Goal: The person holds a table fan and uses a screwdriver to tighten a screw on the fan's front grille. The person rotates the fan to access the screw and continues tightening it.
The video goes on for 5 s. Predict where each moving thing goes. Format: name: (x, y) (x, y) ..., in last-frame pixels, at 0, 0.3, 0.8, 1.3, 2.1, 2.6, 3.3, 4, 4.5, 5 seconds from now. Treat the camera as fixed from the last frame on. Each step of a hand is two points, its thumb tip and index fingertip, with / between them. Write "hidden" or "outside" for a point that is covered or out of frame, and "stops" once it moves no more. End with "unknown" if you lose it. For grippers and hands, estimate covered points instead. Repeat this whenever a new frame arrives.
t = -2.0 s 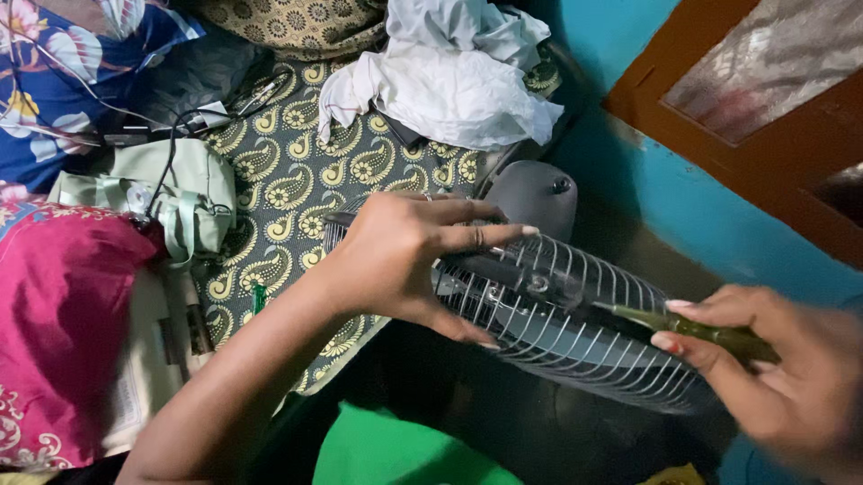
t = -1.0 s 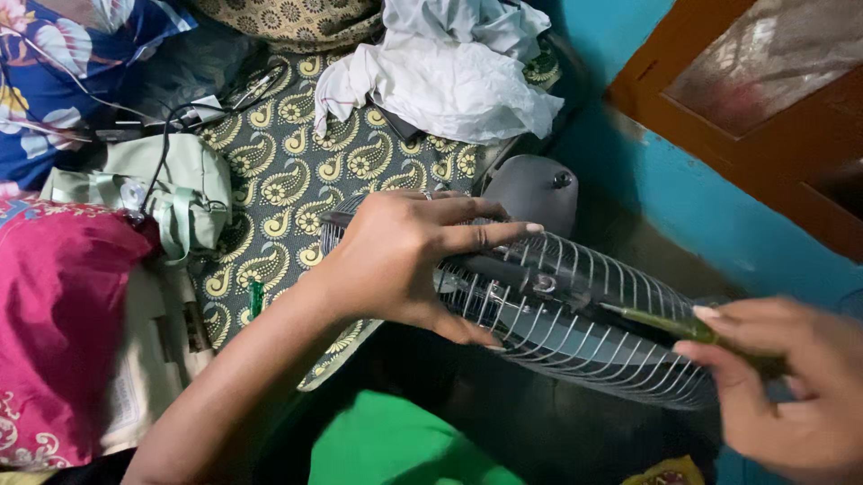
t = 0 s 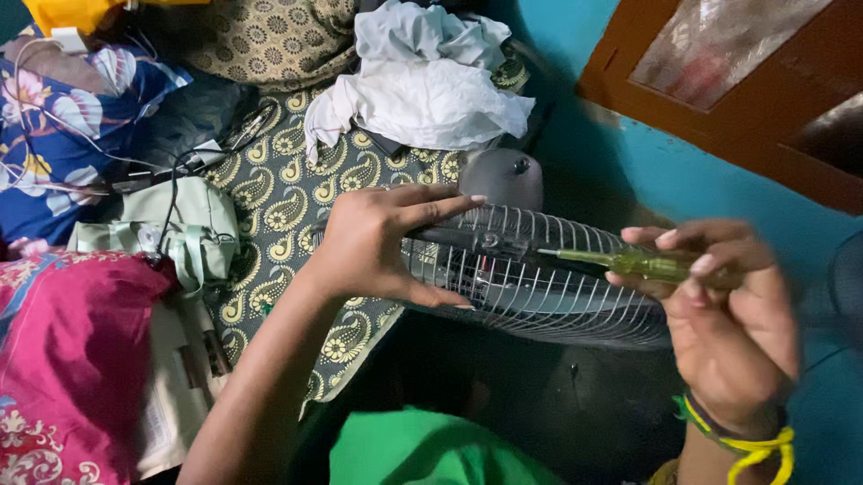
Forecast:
dark grey table fan with wire grille: (506, 259) (509, 255) (508, 254) (530, 268) (519, 267) (522, 266) (525, 274) (522, 277) (507, 281) (484, 281)
yellow-green handled screwdriver: (645, 265) (648, 263) (644, 262) (655, 273) (627, 278) (624, 275) (628, 276) (621, 283) (628, 282) (629, 260)
left hand: (461, 304)/(473, 198) (465, 302)/(476, 198) (464, 300)/(475, 198) (454, 295)/(462, 196) (421, 255)/(424, 189) (424, 250)/(428, 189) (430, 257)/(433, 192) (438, 253)/(441, 196) (454, 256)/(447, 203) (459, 312)/(458, 197)
right hand: (690, 281)/(693, 260) (690, 265)/(688, 257) (665, 271)/(675, 258) (653, 283)/(685, 273) (632, 300)/(653, 273) (622, 294)/(644, 264) (627, 290)/(649, 272) (624, 289)/(647, 272) (639, 280)/(657, 282) (659, 258)/(689, 239)

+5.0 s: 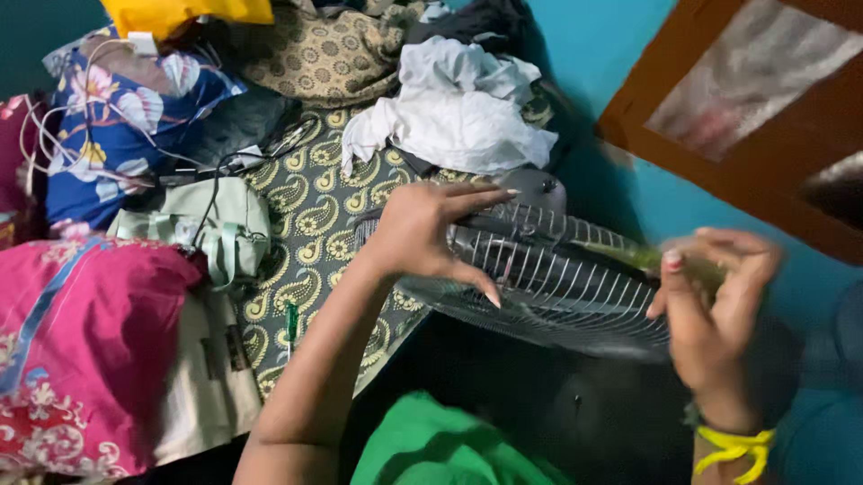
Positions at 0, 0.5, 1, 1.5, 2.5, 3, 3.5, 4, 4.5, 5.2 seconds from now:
dark grey table fan with wire grille: (520, 267) (531, 261) (527, 257) (525, 256) (534, 260) (527, 239) (526, 238) (522, 239) (520, 246) (508, 237)
yellow-green handled screwdriver: (650, 260) (675, 282) (665, 271) (671, 268) (652, 276) (637, 281) (657, 275) (650, 277) (653, 282) (569, 364)
left hand: (494, 293)/(504, 191) (499, 297)/(518, 196) (501, 298)/(522, 195) (502, 297)/(519, 196) (498, 301)/(512, 203) (499, 296)/(512, 196) (506, 294)/(518, 194) (509, 300)/(502, 199) (507, 305)/(501, 199) (554, 386)/(550, 314)
right hand: (678, 258)/(704, 244) (704, 294)/(736, 279) (698, 270)/(695, 272) (718, 232)/(704, 266) (629, 285)/(646, 264) (628, 287)/(637, 284) (654, 290)/(667, 265) (635, 293)/(658, 271) (638, 303)/(648, 270) (567, 369)/(570, 320)

